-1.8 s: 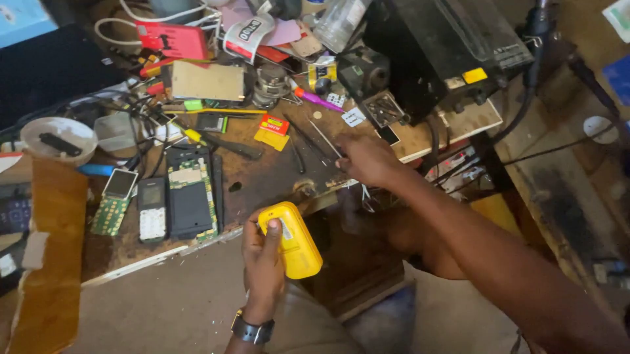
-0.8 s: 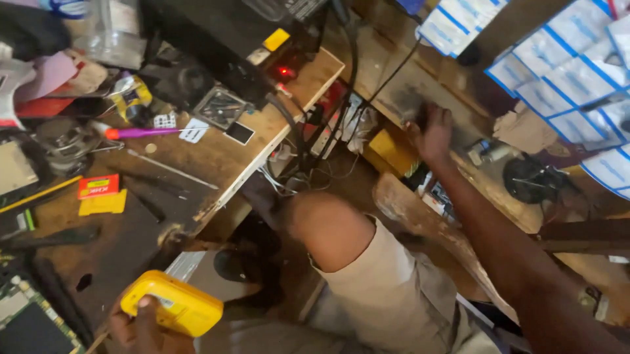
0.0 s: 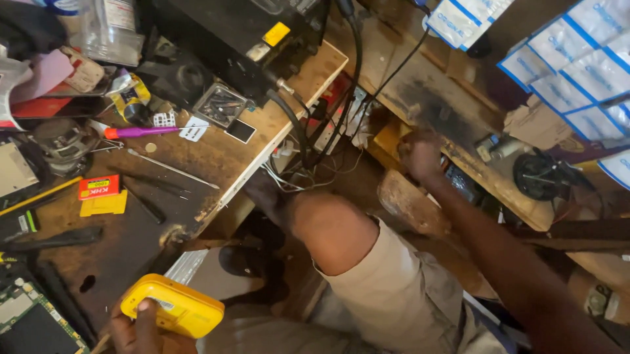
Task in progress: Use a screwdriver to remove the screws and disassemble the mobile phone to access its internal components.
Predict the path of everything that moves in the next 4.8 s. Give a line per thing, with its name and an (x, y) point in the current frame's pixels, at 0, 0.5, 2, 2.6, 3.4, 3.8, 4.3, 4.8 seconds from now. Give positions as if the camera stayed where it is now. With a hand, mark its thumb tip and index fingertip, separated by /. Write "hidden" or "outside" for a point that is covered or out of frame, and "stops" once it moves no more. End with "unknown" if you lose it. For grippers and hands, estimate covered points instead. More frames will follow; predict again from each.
yellow mobile phone: (173, 306) (174, 309) (177, 312) (175, 308) (156, 316) (189, 311) (191, 300) (176, 305)
left hand: (142, 304)/(134, 294) (141, 304)/(135, 299) (162, 313)/(137, 310) (159, 315)/(142, 309) (165, 314)/(149, 309) (179, 326)/(158, 300) (199, 301)/(166, 296) (193, 301)/(173, 286)
right hand: (404, 143)/(401, 141) (445, 104)/(443, 109) (168, 311)/(164, 305) (178, 293)/(164, 292) (172, 294)/(168, 286) (172, 299)/(180, 300) (169, 308)/(181, 304) (179, 311)/(186, 305)

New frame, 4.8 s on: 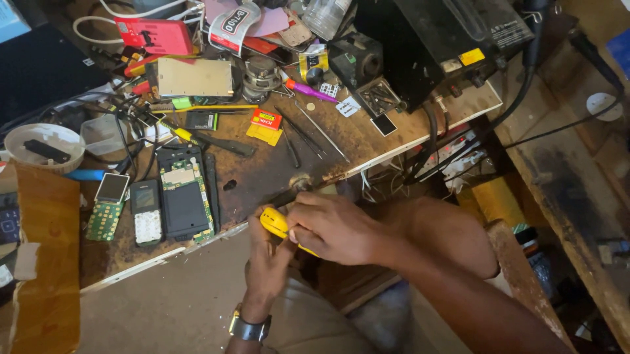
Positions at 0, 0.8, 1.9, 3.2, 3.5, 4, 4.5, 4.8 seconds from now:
yellow mobile phone: (283, 228) (277, 221) (295, 221) (296, 222) (295, 221) (291, 221) stops
left hand: (294, 233)/(277, 214) (286, 237)/(272, 200) (276, 227)/(265, 203) (279, 227)/(267, 205) (281, 229)/(268, 200) (281, 232)/(275, 212) stops
right hand: (293, 232)/(296, 230) (292, 234)/(298, 232) (307, 241)/(310, 238) (304, 242)/(307, 241) (301, 242)/(305, 242) (302, 239)/(311, 244) (300, 238)/(308, 238) (300, 238)/(306, 239)

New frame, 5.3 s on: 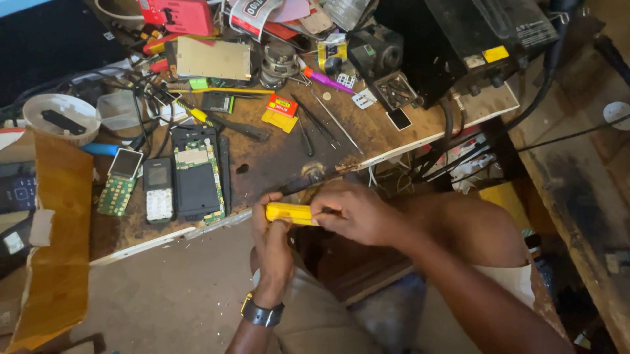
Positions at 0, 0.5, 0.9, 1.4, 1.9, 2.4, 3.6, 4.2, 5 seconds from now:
yellow mobile phone: (295, 213) (289, 207) (288, 209) (286, 209) (287, 207) (284, 206) (283, 212) (288, 212) (294, 216)
left hand: (285, 220)/(277, 197) (293, 219)/(268, 189) (299, 224)/(272, 190) (294, 223)/(269, 191) (284, 219)/(259, 188) (275, 219)/(265, 189) (274, 223)/(267, 187) (267, 221)/(274, 188) (271, 227)/(284, 194)
right hand: (311, 220)/(319, 217) (306, 219)/(312, 219) (305, 224)/(312, 224) (304, 228)/(310, 225) (313, 230)/(312, 222) (322, 232)/(329, 238) (321, 233)/(320, 236) (320, 233)/(329, 233) (318, 237)/(330, 240)

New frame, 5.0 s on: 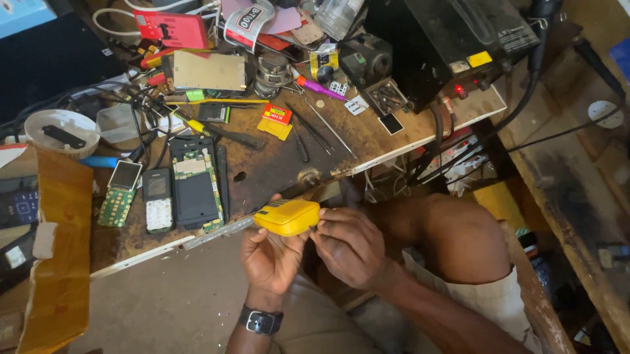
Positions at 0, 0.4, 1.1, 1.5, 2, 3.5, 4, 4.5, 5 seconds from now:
yellow mobile phone: (287, 216) (287, 217) (286, 215) (288, 213) (284, 218) (280, 220) (279, 221) (275, 221) (286, 220)
small dark pry blade: (313, 229) (313, 228) (310, 226) (312, 224) hidden (308, 218) (305, 221) (299, 220) (313, 220)
left hand: (266, 228)/(278, 197) (267, 228)/(278, 198) (266, 226)/(278, 198) (259, 221)/(278, 200) (265, 221)/(272, 209) (289, 220)/(250, 211) (289, 220)/(251, 210) (283, 216)/(246, 212) (298, 220)/(259, 203)
right hand: (311, 235)/(322, 237) (311, 235)/(322, 237) (310, 234)/(318, 237) (315, 231)/(323, 233) (311, 230)/(316, 232) (318, 225)/(317, 226) (311, 229)/(313, 231) (301, 227)/(304, 228) (318, 218)/(323, 220)

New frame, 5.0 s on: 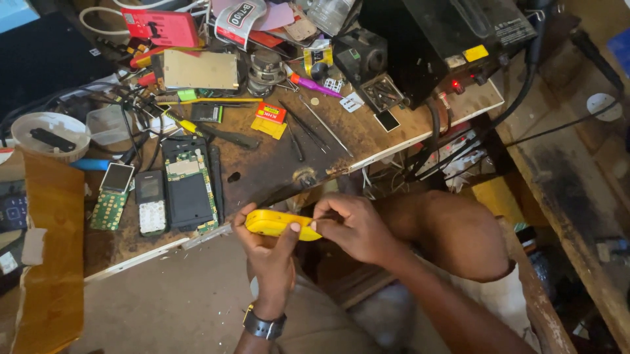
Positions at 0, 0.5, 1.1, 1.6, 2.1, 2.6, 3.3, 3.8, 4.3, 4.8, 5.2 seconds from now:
yellow mobile phone: (282, 225) (279, 222) (283, 223) (287, 226) (297, 234) (301, 229) (293, 222) (290, 220) (280, 215) stops
left hand: (295, 225)/(255, 207) (283, 228)/(255, 211) (289, 230)/(261, 214) (288, 233)/(264, 214) (288, 241)/(267, 209) (312, 231)/(269, 191) (304, 233)/(273, 193) (309, 235)/(271, 191) (298, 231)/(256, 199) (305, 227)/(265, 201) (305, 225)/(271, 203)
right hand: (315, 223)/(320, 225) (308, 229)/(310, 227) (307, 223)/(310, 218) (310, 218)/(310, 214) (310, 225)/(310, 227) (309, 222)/(310, 226) (302, 229)/(302, 230) (301, 233)/(300, 233) (304, 231)/(299, 227) (299, 231)/(298, 226) (297, 229)/(297, 225)

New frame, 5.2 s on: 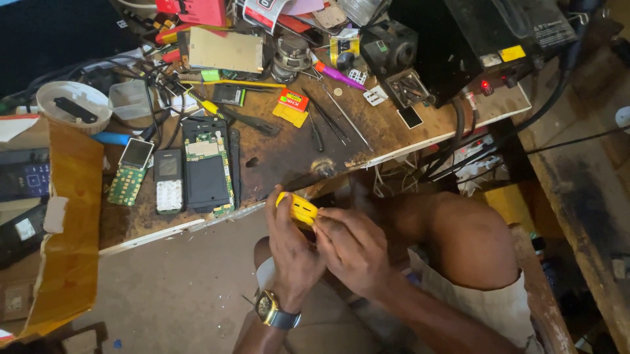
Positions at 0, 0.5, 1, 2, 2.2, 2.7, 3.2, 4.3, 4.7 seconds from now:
yellow mobile phone: (298, 209) (303, 212) (303, 216) (305, 227) (306, 225) (306, 224) (309, 224) (316, 219) (337, 227)
left hand: (323, 220)/(291, 195) (320, 228)/(288, 194) (325, 230)/(288, 191) (330, 240)/(292, 218) (330, 242)/(293, 216) (325, 237)/(293, 209) (327, 236)/(294, 208) (341, 230)/(295, 207) (337, 240)/(320, 202)
right hand: (318, 224)/(318, 220) (321, 220)/(317, 215) (325, 225)/(321, 218) (324, 247)/(324, 240) (327, 239)/(320, 232) (326, 230)/(321, 227) (329, 225)/(325, 225) (340, 209)/(335, 207) (379, 198)/(376, 198)

